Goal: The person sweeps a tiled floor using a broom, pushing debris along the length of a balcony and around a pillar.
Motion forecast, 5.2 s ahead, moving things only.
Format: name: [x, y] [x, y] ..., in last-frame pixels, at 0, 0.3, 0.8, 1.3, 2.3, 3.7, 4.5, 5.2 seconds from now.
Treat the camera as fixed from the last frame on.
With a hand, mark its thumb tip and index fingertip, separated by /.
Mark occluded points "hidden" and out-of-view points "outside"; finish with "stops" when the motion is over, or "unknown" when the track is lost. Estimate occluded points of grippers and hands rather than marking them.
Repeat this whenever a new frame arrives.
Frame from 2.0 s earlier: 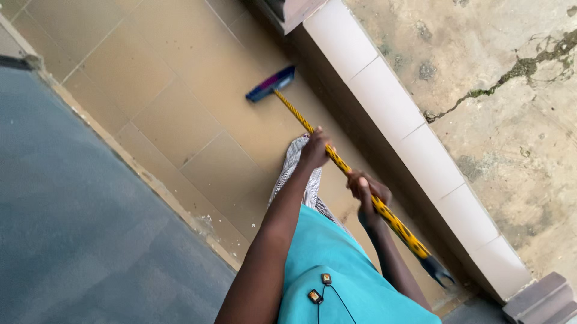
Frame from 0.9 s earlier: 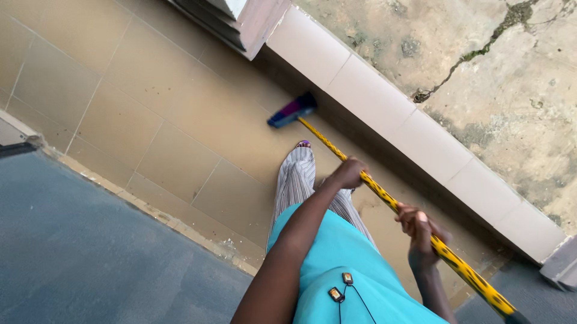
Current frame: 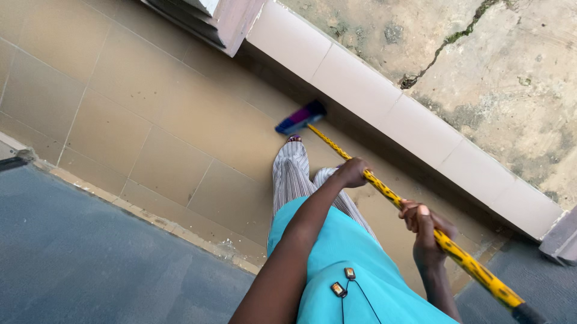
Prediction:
broom with yellow patterned handle and blue head: [371, 178] [388, 180] [389, 95] [443, 176] [492, 250] [413, 200] [391, 174] [375, 174]
left hand: [367, 177]/[368, 175] [385, 180]/[378, 173] [379, 90]/[377, 84] [437, 174]/[436, 168] [483, 248]/[479, 245] [403, 198]/[397, 194] [393, 172]/[388, 167] [375, 173]/[372, 170]
right hand: [424, 209]/[412, 228] [514, 233]/[490, 255] [569, 179]/[524, 181] outside/[566, 297] outside [552, 242]/[520, 249] [483, 212]/[459, 233] [422, 202]/[419, 222]

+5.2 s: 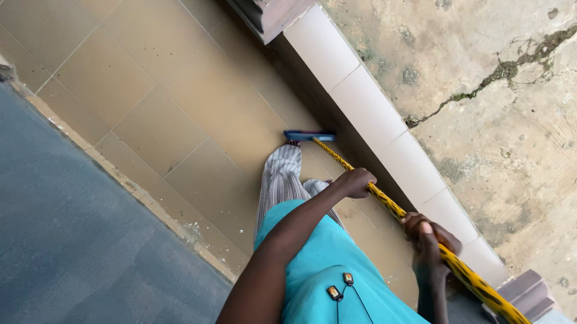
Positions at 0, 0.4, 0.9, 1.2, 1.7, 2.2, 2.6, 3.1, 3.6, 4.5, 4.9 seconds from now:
broom with yellow patterned handle and blue head: [374, 190] [336, 154] [370, 180] [333, 161] [357, 205] [305, 184] [321, 231] [254, 207] [279, 231] [287, 233] [268, 241]
left hand: [368, 191]/[366, 187] [344, 148]/[334, 151] [368, 183]/[365, 179] [337, 149]/[328, 145] [363, 185]/[352, 191] [304, 167]/[297, 159] [333, 209]/[327, 210] [264, 191]/[256, 181] [292, 215]/[287, 208] [296, 211]/[291, 209] [284, 210]/[277, 213]
right hand: [424, 222]/[414, 241] [359, 193]/[363, 211] [423, 205]/[412, 230] [356, 200]/[358, 209] [386, 244]/[392, 250] [313, 227]/[322, 227] [331, 281]/[341, 286] [250, 248]/[252, 245] [273, 282]/[289, 280] [287, 278]/[295, 278] [272, 300]/[283, 297]

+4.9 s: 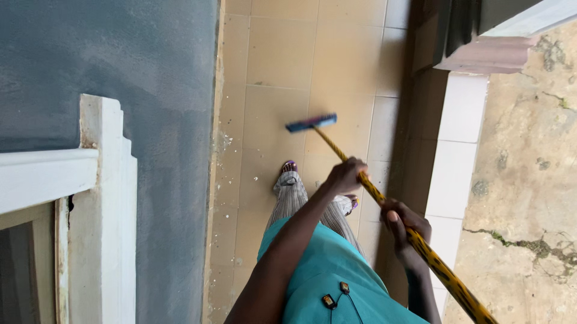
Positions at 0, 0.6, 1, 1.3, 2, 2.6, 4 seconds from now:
broom with yellow patterned handle and blue head: [365, 181] [335, 179] [316, 145] [278, 131] [282, 138] [288, 170] [298, 163]
left hand: [368, 179]/[360, 177] [342, 175]/[334, 176] [321, 144]/[318, 141] [282, 132]/[280, 122] [294, 130]/[287, 127] [297, 159]/[291, 165] [307, 156]/[302, 158]
right hand: [390, 211]/[386, 220] [344, 199]/[347, 208] [321, 178]/[320, 170] [271, 153]/[276, 155] [280, 160]/[285, 154] [302, 188]/[296, 180] [305, 186]/[308, 182]

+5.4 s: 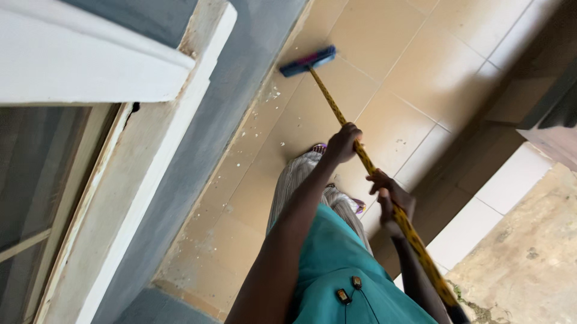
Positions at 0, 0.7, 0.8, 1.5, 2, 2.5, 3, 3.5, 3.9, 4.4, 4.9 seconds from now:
broom with yellow patterned handle and blue head: [361, 151] [352, 164] [351, 157] [328, 189] [342, 203] [330, 186] [362, 206] [353, 181] [387, 240] [393, 227] [414, 243]
left hand: [363, 145]/[357, 139] [357, 151]/[349, 153] [356, 149]/[347, 148] [327, 175]/[320, 178] [342, 191]/[336, 192] [327, 171]/[321, 169] [359, 201]/[353, 198] [344, 170]/[343, 159] [380, 217]/[374, 217] [387, 207]/[383, 203] [412, 225]/[404, 222]
right hand: [382, 186]/[372, 179] [380, 206]/[375, 193] [373, 198]/[369, 191] [358, 221]/[350, 213] [371, 236]/[367, 237] [360, 227]/[350, 222] [399, 240]/[385, 234] [381, 211]/[371, 209] [434, 297]/[422, 296] [424, 274]/[414, 271] [463, 309]/[441, 295]

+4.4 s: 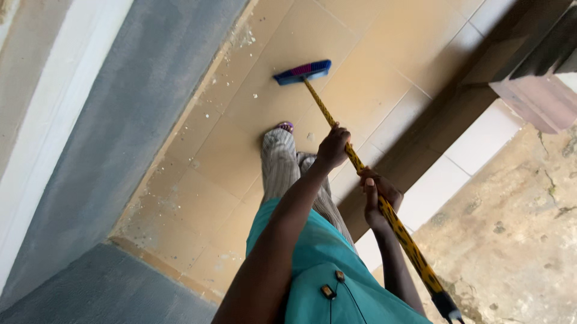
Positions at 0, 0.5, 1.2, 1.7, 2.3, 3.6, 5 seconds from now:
broom with yellow patterned handle and blue head: [351, 152] [366, 157] [351, 205] [401, 138] [381, 235] [408, 236] [379, 256]
left hand: [350, 145]/[346, 141] [372, 154]/[363, 153] [346, 207]/[343, 205] [393, 147]/[405, 129] [373, 235]/[367, 230] [391, 227]/[404, 219] [362, 245]/[361, 241]
right hand: [371, 178]/[363, 181] [402, 193]/[383, 187] [378, 245]/[364, 234] [408, 152]/[408, 144] [413, 275]/[399, 258] [424, 275]/[415, 265] [412, 308]/[398, 296]

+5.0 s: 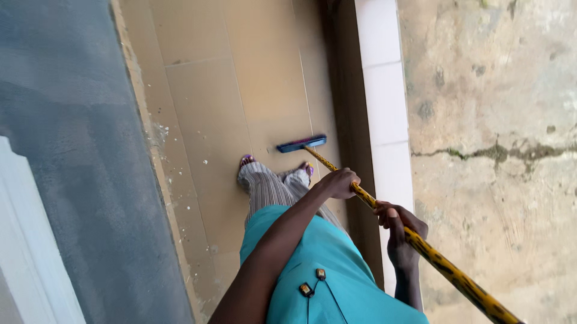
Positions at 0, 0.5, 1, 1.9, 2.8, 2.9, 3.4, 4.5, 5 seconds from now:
broom with yellow patterned handle and blue head: [359, 191] [308, 151] [306, 167] [238, 167] [218, 194] [215, 187] [216, 218] [202, 234] [178, 212]
left hand: [355, 192]/[351, 190] [311, 151]/[309, 140] [316, 169]/[313, 166] [264, 165]/[259, 165] [228, 180]/[225, 184] [224, 172]/[219, 176] [227, 202]/[222, 204] [231, 224]/[229, 219] [206, 200]/[200, 203]
right hand: [392, 210]/[379, 209] [321, 169]/[317, 172] [326, 186]/[316, 188] [230, 184]/[233, 193] [218, 211]/[221, 210] [222, 204]/[220, 194] [216, 242]/[222, 240] [183, 271]/[196, 273] [157, 242]/[173, 247]

